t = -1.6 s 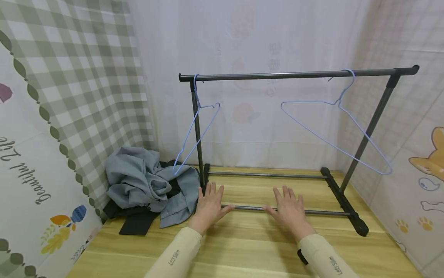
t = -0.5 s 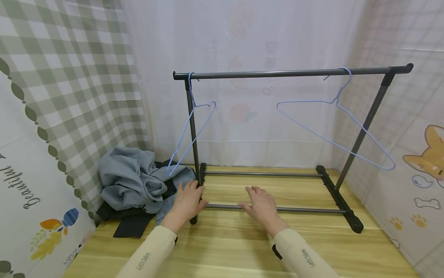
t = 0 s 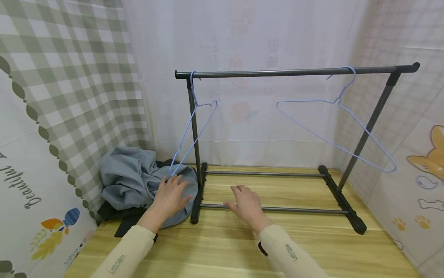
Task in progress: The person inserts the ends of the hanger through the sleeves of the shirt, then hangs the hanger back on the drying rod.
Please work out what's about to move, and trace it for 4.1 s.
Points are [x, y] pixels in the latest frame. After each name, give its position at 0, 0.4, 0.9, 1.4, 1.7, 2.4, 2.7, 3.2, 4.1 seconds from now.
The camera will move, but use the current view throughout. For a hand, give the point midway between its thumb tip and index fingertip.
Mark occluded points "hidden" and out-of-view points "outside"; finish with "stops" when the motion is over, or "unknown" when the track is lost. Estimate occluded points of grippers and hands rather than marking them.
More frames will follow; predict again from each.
gray button-up shirt: [139, 181] [139, 181] [139, 181] [139, 181] [139, 181] [148, 174] [147, 175] [163, 181] [190, 169]
left hand: [193, 190] [172, 182] [153, 183] [147, 183] [145, 183] [142, 189] [145, 184] [154, 185] [203, 177]
right hand: [232, 196] [217, 197] [198, 195] [180, 192] [171, 192] [162, 192] [170, 192] [200, 185] [244, 177]

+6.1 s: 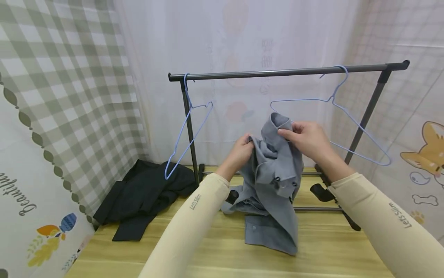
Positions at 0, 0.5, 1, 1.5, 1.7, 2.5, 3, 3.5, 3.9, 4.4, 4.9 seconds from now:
gray button-up shirt: [272, 179] [257, 184] [249, 194] [250, 202] [249, 202] [251, 202] [248, 195] [248, 204] [249, 205] [249, 185] [251, 193]
left hand: [260, 141] [219, 160] [209, 171] [213, 187] [221, 184] [221, 186] [208, 174] [218, 180] [217, 187] [227, 157] [228, 164]
right hand: [288, 133] [284, 146] [279, 166] [269, 189] [268, 191] [272, 190] [291, 179] [271, 173] [267, 173] [266, 150] [276, 161]

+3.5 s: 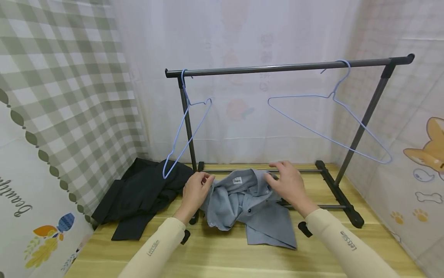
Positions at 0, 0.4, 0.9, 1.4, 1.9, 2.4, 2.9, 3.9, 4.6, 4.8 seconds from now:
gray button-up shirt: [248, 202] [249, 204] [249, 184] [251, 192] [251, 203] stops
left hand: [218, 179] [216, 186] [227, 155] [227, 163] [229, 178] [227, 195] [223, 193] [215, 190] [222, 202] [223, 205]
right hand: [272, 172] [267, 171] [266, 148] [277, 159] [272, 180] [274, 184] [284, 175] [325, 116] [351, 101] [349, 102]

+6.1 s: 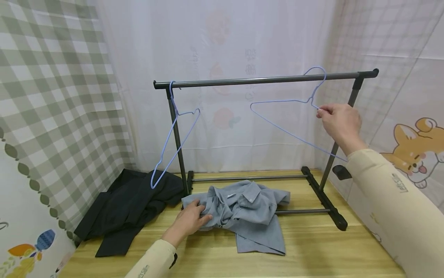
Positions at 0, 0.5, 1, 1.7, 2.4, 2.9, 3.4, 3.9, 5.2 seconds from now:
blue wire hanger: [312, 105] [315, 98] [294, 131] [277, 175] [278, 169] [275, 171] [269, 183] [269, 177] [239, 189]
left hand: [212, 214] [212, 214] [212, 214] [213, 212] [213, 206] [213, 205] [213, 200] [208, 186] [239, 193]
right hand: [324, 107] [329, 103] [306, 136] [289, 178] [293, 172] [290, 174] [284, 187] [284, 180] [253, 192]

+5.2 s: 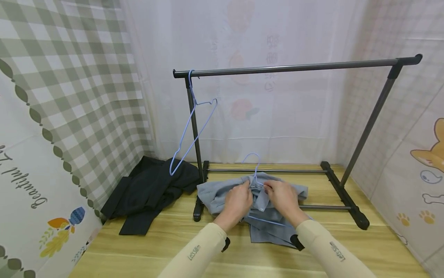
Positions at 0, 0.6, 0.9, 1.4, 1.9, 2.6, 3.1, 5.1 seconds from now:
gray button-up shirt: [258, 203] [252, 203] [251, 203] [252, 203] [253, 203] [251, 196] [252, 194] [239, 201]
blue wire hanger: [255, 182] [259, 180] [260, 180] [262, 178] [262, 178] [269, 172] [275, 167] [269, 170]
left hand: [255, 185] [225, 187] [215, 196] [216, 189] [220, 186] [209, 185] [228, 199] [197, 172]
right hand: [269, 185] [273, 184] [274, 183] [276, 182] [274, 182] [282, 174] [287, 172] [281, 173]

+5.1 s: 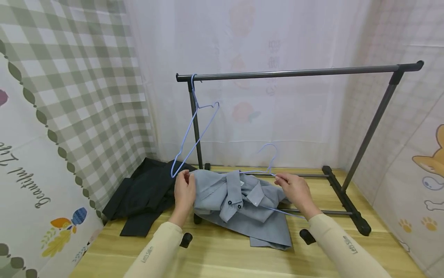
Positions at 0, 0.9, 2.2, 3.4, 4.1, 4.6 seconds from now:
blue wire hanger: [270, 174] [255, 175] [258, 171] [256, 173] [246, 178] [252, 181]
left hand: [198, 174] [242, 181] [238, 170] [219, 194] [240, 187] [249, 188]
right hand: [281, 177] [268, 179] [272, 174] [271, 174] [260, 180] [253, 186]

